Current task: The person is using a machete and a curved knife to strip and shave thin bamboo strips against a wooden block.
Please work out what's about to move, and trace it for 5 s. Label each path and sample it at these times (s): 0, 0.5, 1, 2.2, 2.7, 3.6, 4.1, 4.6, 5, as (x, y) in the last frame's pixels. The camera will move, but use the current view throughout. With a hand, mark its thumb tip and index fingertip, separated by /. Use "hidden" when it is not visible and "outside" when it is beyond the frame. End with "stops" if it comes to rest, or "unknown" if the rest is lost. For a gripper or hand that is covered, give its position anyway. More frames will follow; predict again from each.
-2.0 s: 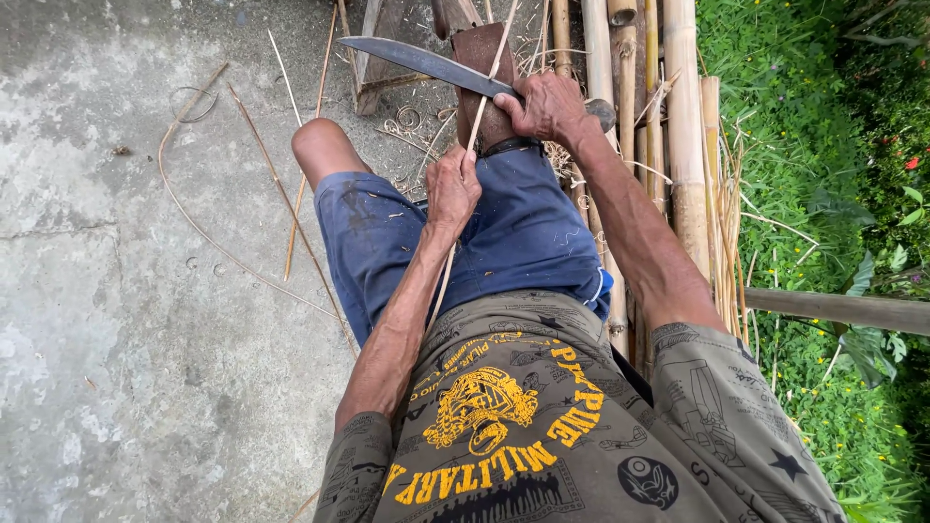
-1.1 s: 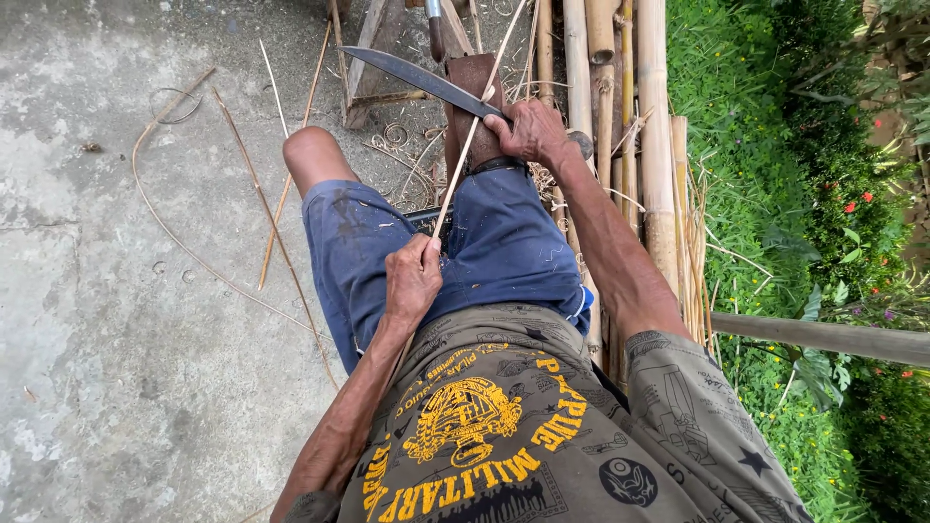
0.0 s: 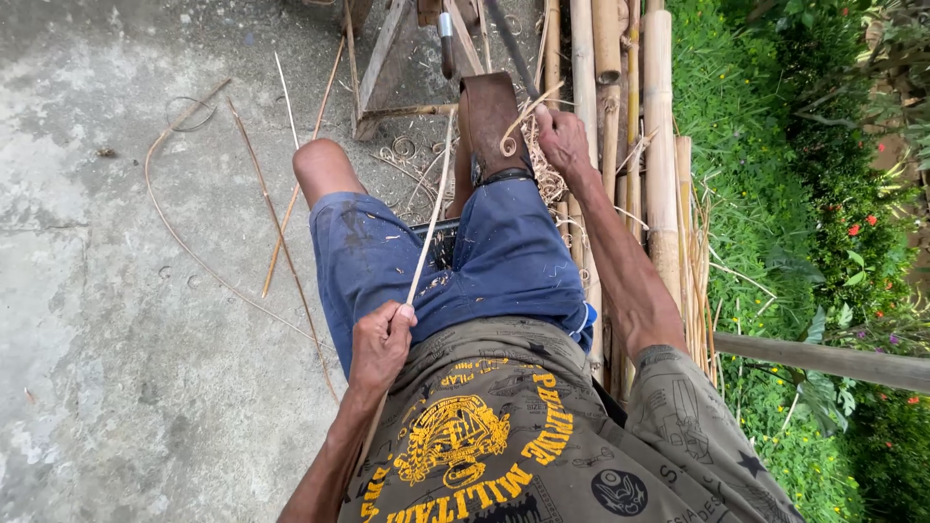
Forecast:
long machete: (523, 73) (619, 53) (471, 117) (472, 94) (525, 82) (496, 88) (480, 102) (471, 104) (470, 107)
thin shaved bamboo strip: (405, 309) (444, 242) (484, 151) (444, 245) (424, 278) (444, 240) (490, 154) (480, 170) (473, 190)
left hand: (408, 303)/(412, 321) (446, 239)/(445, 255) (486, 147)/(484, 163) (446, 247)/(449, 267) (425, 278)/(428, 300) (445, 243)/(448, 253) (495, 150)/(489, 160) (481, 171)/(476, 185) (475, 190)/(471, 206)
right hand: (536, 103)/(539, 127) (615, 68)/(594, 104) (504, 136)/(525, 138) (506, 123)/(517, 128) (535, 113)/(539, 141) (524, 123)/(539, 141) (515, 129)/(532, 132) (505, 130)/(525, 134) (504, 132)/(523, 135)

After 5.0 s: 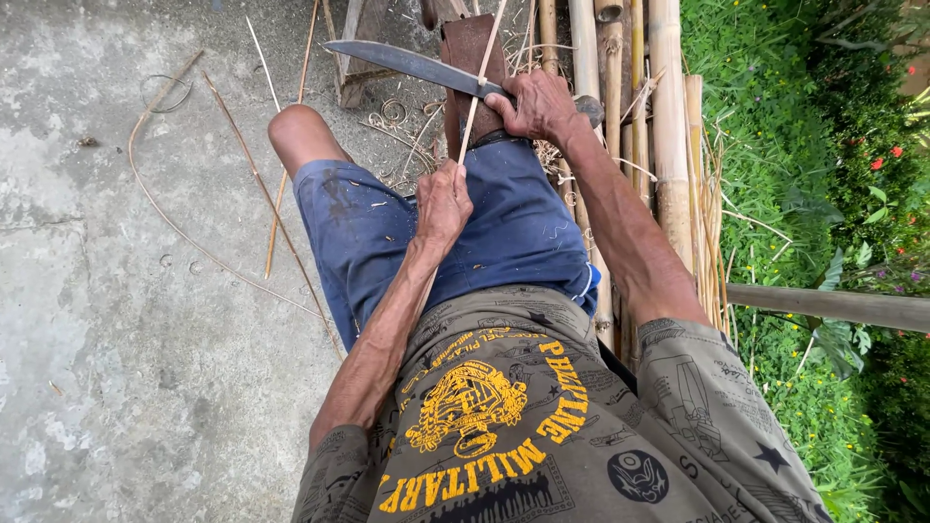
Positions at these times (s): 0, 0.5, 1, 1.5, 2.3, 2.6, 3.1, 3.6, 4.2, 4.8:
long machete: (450, 77) (453, 57) (497, 25) (461, 84) (455, 75) (456, 76) (455, 62) (459, 57) (474, 58) (481, 49)
thin shaved bamboo strip: (459, 167) (449, 210) (427, 271) (455, 191) (474, 123) (470, 138) (461, 174) (449, 214) (453, 251) (474, 146)
left hand: (461, 168)/(459, 184) (448, 214)/(448, 228) (430, 267)/(430, 273) (457, 192)/(454, 196) (477, 118)/(473, 131) (472, 136)/(469, 148) (461, 174)/(460, 187) (448, 216)/(448, 226) (456, 255)/(447, 265) (473, 143)/(482, 160)
right hand: (489, 101)/(510, 102) (492, 90)/(510, 101) (511, 65)/(518, 88) (500, 100)/(522, 100) (493, 100)/(519, 102) (490, 98)/(518, 102) (492, 95)/(517, 100) (495, 91)/(518, 103) (504, 80)/(516, 105) (508, 76)/(529, 90)

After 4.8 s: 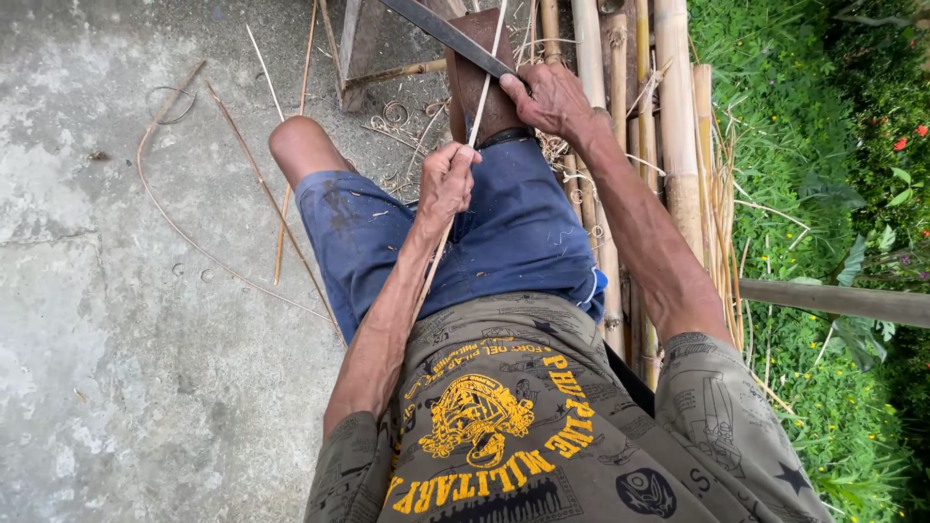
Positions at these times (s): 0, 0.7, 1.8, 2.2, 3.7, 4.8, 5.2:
long machete: (474, 52) (451, 74) (453, 70) (454, 56) (576, 63) (457, 74) (453, 71)
thin shaved bamboo strip: (469, 151) (475, 98) (469, 151) (463, 175) (472, 234) (476, 107) (469, 124)
left hand: (468, 148)/(478, 165) (478, 92)/(474, 104) (469, 153)/(468, 168) (464, 178)/(462, 190) (458, 276)/(451, 281) (477, 104)/(474, 119) (470, 123)/(469, 136)
right hand: (502, 79)/(524, 92) (494, 93)/(524, 100) (489, 97)/(516, 104) (492, 90)/(515, 104) (525, 104)/(521, 118) (497, 96)/(525, 99) (493, 99)/(518, 100)

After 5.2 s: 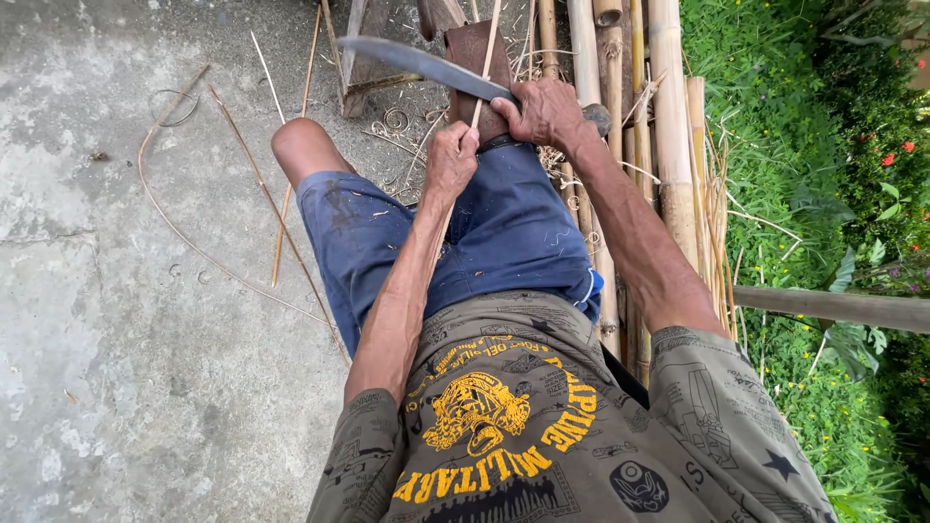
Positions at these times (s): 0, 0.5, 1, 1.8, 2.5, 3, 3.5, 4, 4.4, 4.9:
long machete: (459, 78) (462, 91) (457, 85) (461, 77) (522, 54) (464, 92) (462, 91) (460, 85) (459, 76) (545, 39)
thin shaved bamboo strip: (474, 131) (480, 130) (473, 148) (455, 223) (463, 200) (479, 139) (471, 158) (465, 195) (446, 241) (442, 274)
left hand: (475, 129)/(473, 142) (482, 126)/(477, 141) (474, 148)/(472, 159) (454, 226)/(453, 236) (461, 201)/(461, 212) (482, 138)/(477, 151) (473, 156)/(467, 168) (466, 196)/(464, 206) (447, 252)/(446, 261) (411, 359)/(414, 360)
right hand: (497, 107)/(522, 107) (500, 111)/(526, 117) (496, 112)/(519, 117) (498, 107)/(513, 112) (535, 85)/(538, 124) (503, 116)/(523, 119) (496, 112)/(526, 121) (495, 108)/(523, 117) (499, 105)/(516, 111) (547, 73)/(544, 105)

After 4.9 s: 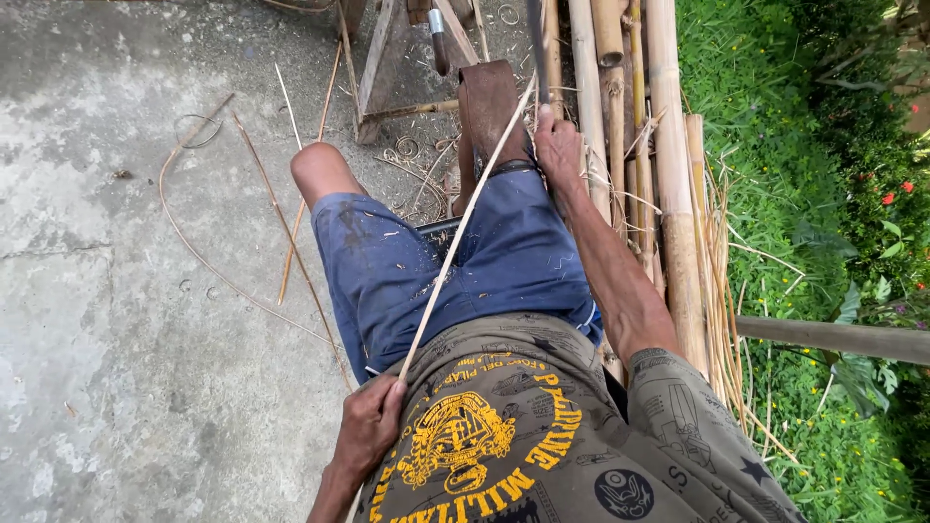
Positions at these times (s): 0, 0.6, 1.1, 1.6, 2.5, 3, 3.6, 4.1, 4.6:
long machete: (542, 70) (486, 89) (472, 90) (466, 106) (524, 43) (594, 85) (623, 168) (647, 210) (650, 212)
thin shaved bamboo strip: (436, 291) (483, 137) (463, 186) (480, 151) (395, 326) (405, 288) (564, 161) (649, 204) (644, 218)
left hand: (402, 373)/(406, 375) (484, 135)/(479, 148) (463, 184)/(465, 194) (484, 142)/(481, 154) (425, 258)/(428, 269) (422, 243)/(431, 244) (597, 200)/(601, 183) (649, 270)/(654, 260) (644, 274)/(649, 265)
right hand: (544, 101)/(541, 132) (511, 119)/(529, 133) (506, 119)/(525, 131) (502, 127)/(527, 137) (540, 95)/(547, 116) (596, 118)/(580, 150) (612, 208)/(603, 215) (632, 232)/(637, 229) (634, 239)/(629, 251)

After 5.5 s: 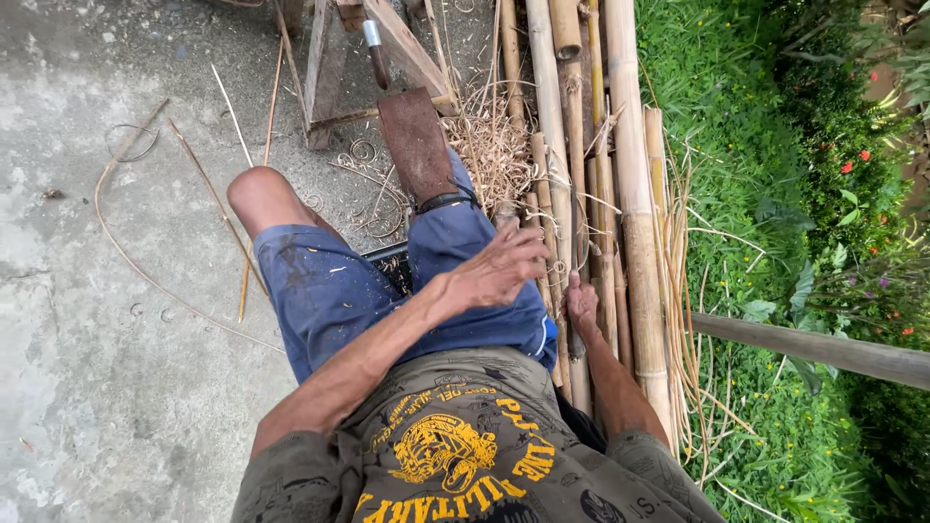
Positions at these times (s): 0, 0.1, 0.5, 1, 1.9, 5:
long machete: (574, 240) (569, 239) (520, 131) (414, 114) (379, 292) (399, 329)
curved knife with silver collar: (372, 33) (372, 33) (372, 33) (372, 33) (372, 33) (385, 125)
left hand: (520, 284)/(543, 277) (554, 310)/(579, 300) (611, 423)/(651, 411) (355, 159)/(367, 146) outside unknown
right hand: (571, 273)/(564, 299) (553, 276)/(550, 293) (525, 157)/(514, 187) (444, 152)/(460, 166) (399, 279)/(414, 270) (363, 116)/(369, 113)

